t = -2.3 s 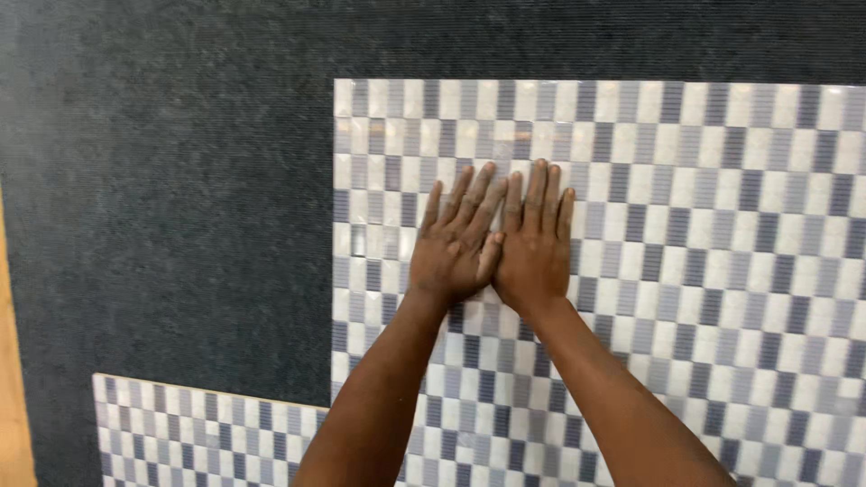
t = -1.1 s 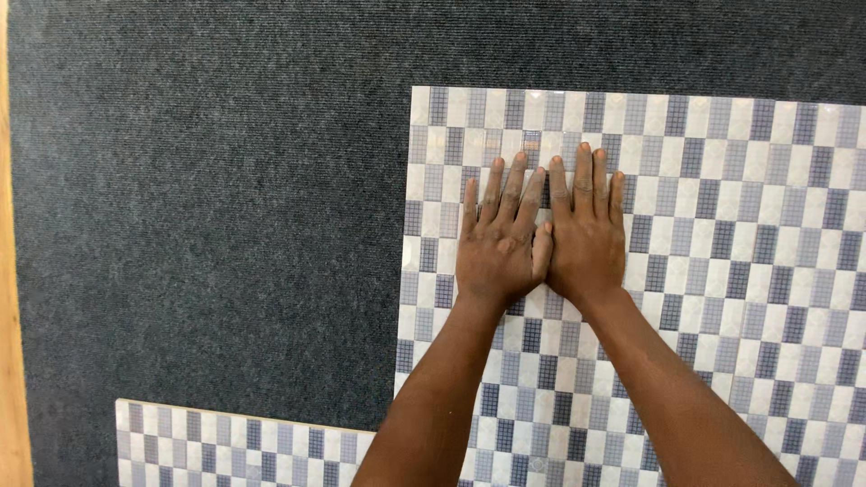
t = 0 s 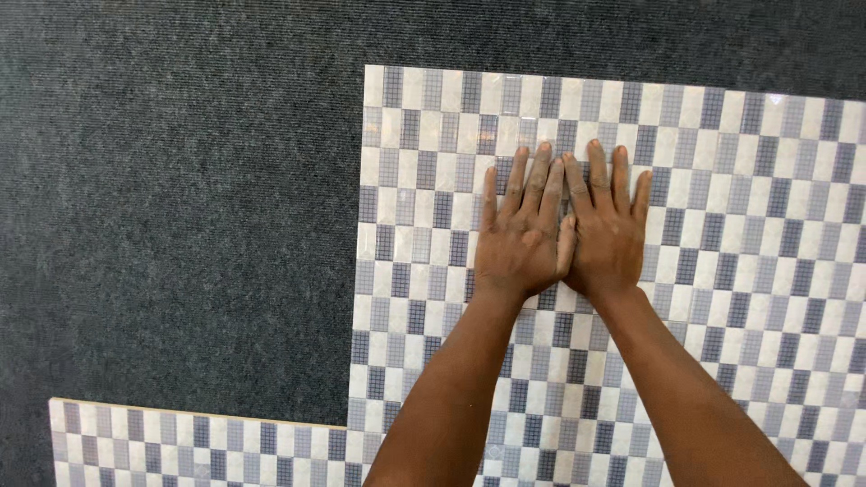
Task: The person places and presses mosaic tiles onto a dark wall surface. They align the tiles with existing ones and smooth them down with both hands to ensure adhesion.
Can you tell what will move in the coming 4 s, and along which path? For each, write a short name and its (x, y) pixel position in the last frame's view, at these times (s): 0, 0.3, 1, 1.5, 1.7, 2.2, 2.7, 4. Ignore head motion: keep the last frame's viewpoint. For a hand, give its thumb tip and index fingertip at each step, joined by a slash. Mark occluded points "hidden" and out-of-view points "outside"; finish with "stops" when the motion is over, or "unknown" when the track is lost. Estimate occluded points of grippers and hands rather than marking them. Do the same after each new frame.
left hand: (569, 219)/(559, 160) (573, 218)/(562, 161) (579, 225)/(577, 159) (591, 247)/(577, 179) (583, 256)/(561, 189) (481, 273)/(447, 182) (173, 337)/(163, 195) unknown
right hand: (566, 211)/(567, 153) (569, 215)/(569, 154) (582, 225)/(584, 152) (592, 253)/(592, 176) (578, 263)/(578, 180) (467, 283)/(465, 172) (171, 355)/(198, 188) unknown

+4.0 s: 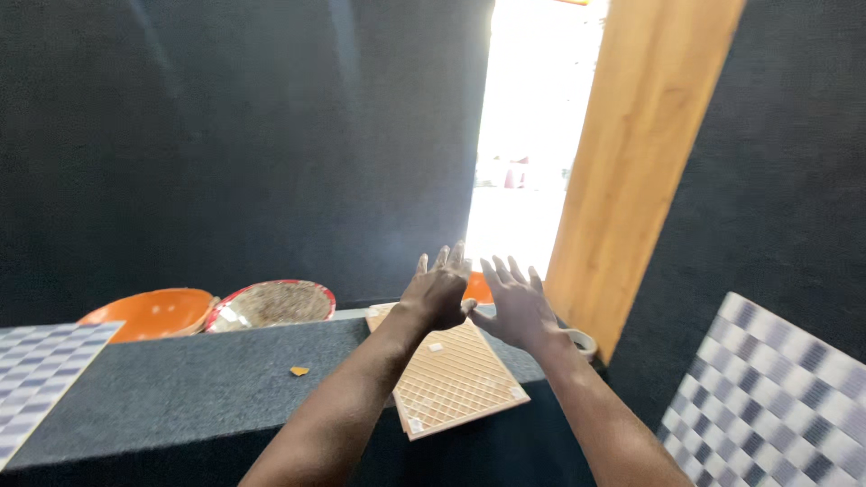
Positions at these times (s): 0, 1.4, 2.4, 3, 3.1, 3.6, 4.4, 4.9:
checkered mosaic tile with tan ribbed back: (447, 365) (447, 365) (430, 365) (439, 371) (439, 372) (445, 374) (447, 366) (442, 338)
left hand: (474, 306)/(469, 261) (386, 399)/(401, 367) (390, 402)/(395, 397) (412, 404)/(413, 410) (414, 404)/(415, 412) (416, 398)/(425, 392) (424, 384)/(431, 382) (422, 336)/(430, 333)
right hand: (466, 314)/(482, 260) (388, 390)/(400, 361) (394, 441)/(404, 388) (428, 458)/(417, 403) (430, 458)/(417, 403) (446, 462)/(428, 400) (455, 390)/(451, 372) (458, 343)/(454, 343)

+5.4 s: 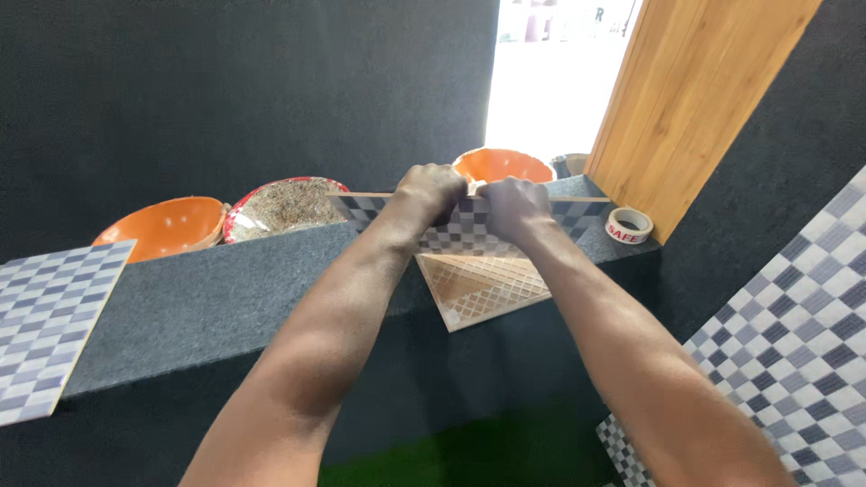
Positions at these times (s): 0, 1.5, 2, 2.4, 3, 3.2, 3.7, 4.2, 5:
checkered mosaic tile with tan ribbed back: (471, 227) (475, 220) (474, 219) (475, 218) (477, 218) (476, 218) (484, 229) (548, 187) (683, 152)
left hand: (442, 212)/(453, 194) (461, 189)/(474, 180) (461, 187)/(475, 174) (462, 188)/(474, 173) (466, 187)/(475, 172) (465, 186)/(477, 176) (471, 203)/(478, 199) (562, 152)/(562, 149) (702, 93)/(706, 73)
right hand: (489, 223)/(481, 204) (500, 197)/(491, 177) (498, 197)/(489, 173) (500, 196)/(491, 173) (502, 195)/(492, 171) (505, 196)/(493, 170) (508, 208)/(499, 186) (593, 158)/(583, 137) (754, 114)/(768, 47)

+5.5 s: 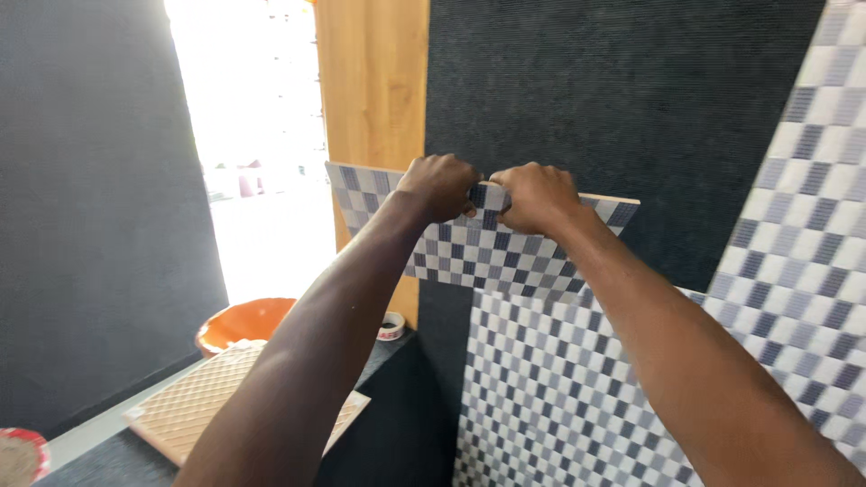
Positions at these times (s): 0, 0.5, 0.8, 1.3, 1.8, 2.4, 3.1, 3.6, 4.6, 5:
checkered mosaic tile with tan ribbed back: (476, 243) (553, 208) (574, 199) (587, 200) (588, 208) (591, 205) (592, 204) (597, 197) (605, 188) (602, 187)
left hand: (472, 209)/(465, 192) (550, 175)/(540, 153) (568, 161)/(562, 140) (588, 166)/(589, 141) (590, 175)/(582, 152) (593, 171)/(593, 145) (594, 170)/(596, 145) (598, 159)/(609, 122) (602, 168)/(618, 108) (601, 175)/(616, 105)
right hand: (496, 218)/(489, 182) (574, 179)/(566, 143) (594, 169)/(591, 133) (610, 173)/(609, 144) (611, 180)/(609, 153) (614, 177)/(612, 149) (613, 172)/(614, 146) (627, 158)/(626, 130) (628, 162)/(634, 105) (620, 174)/(634, 104)

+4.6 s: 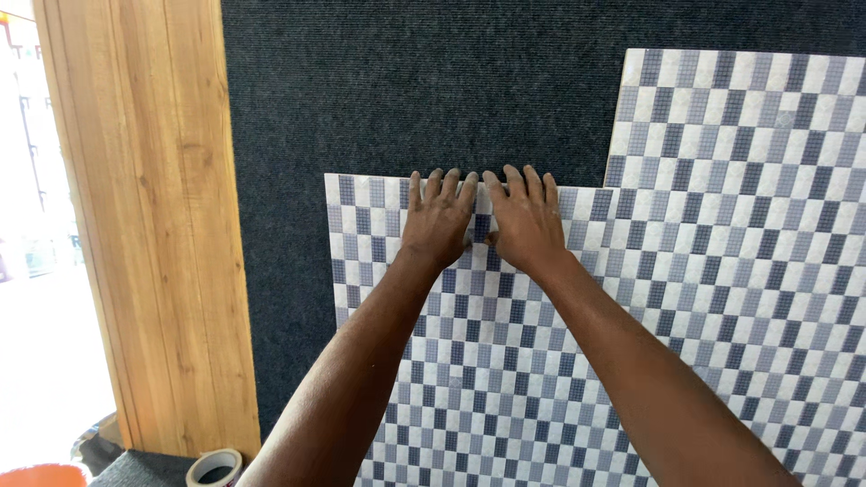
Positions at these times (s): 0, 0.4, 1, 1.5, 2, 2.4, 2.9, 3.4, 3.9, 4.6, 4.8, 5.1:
left hand: (465, 242)/(472, 178) (465, 251)/(471, 175) (466, 250)/(471, 176) (474, 253)/(470, 175) (472, 246)/(468, 177) (474, 246)/(469, 196) (476, 245)/(469, 205) (479, 227)/(471, 185) (477, 220)/(462, 177) (471, 258)/(463, 216) (468, 267)/(462, 227) (465, 277)/(460, 237)
right hand: (491, 235)/(488, 175) (484, 248)/(487, 174) (483, 252)/(487, 173) (481, 249)/(487, 173) (481, 245)/(484, 177) (476, 243)/(487, 195) (475, 247)/(486, 206) (477, 226)/(482, 186) (477, 212)/(486, 174) (472, 250)/(482, 211) (470, 259)/(482, 222) (467, 268)/(481, 230)

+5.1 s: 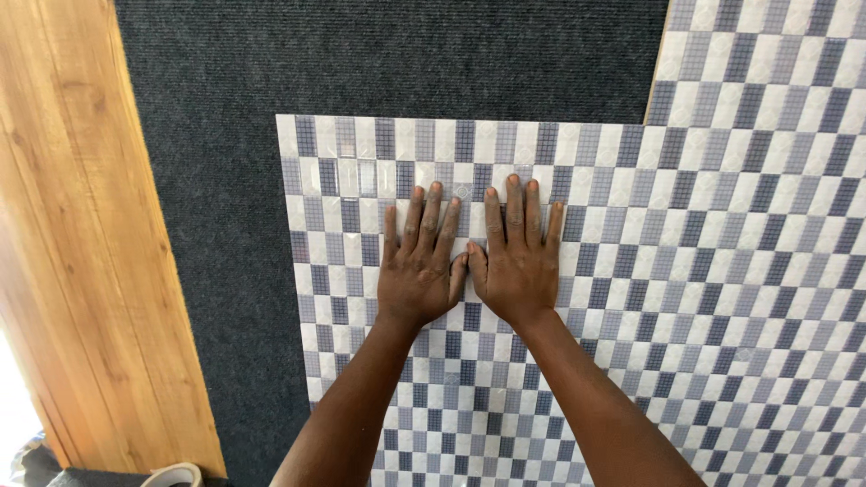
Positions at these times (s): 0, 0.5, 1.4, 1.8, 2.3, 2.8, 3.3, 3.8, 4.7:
left hand: (467, 253)/(458, 199) (467, 256)/(464, 200) (452, 124)/(438, 61) (456, 135)/(442, 72) (538, 137)/(543, 72) (561, 134)/(572, 70) (546, 93)/(561, 28) (520, 112)/(528, 54) (505, 204)/(506, 157)
right hand: (469, 240)/(487, 189) (463, 243)/(476, 190) (454, 133)/(454, 75) (462, 137)/(463, 82) (548, 128)/(547, 73) (576, 127)/(579, 73) (560, 92)/(567, 34) (535, 101)/(547, 46) (511, 195)/(522, 148)

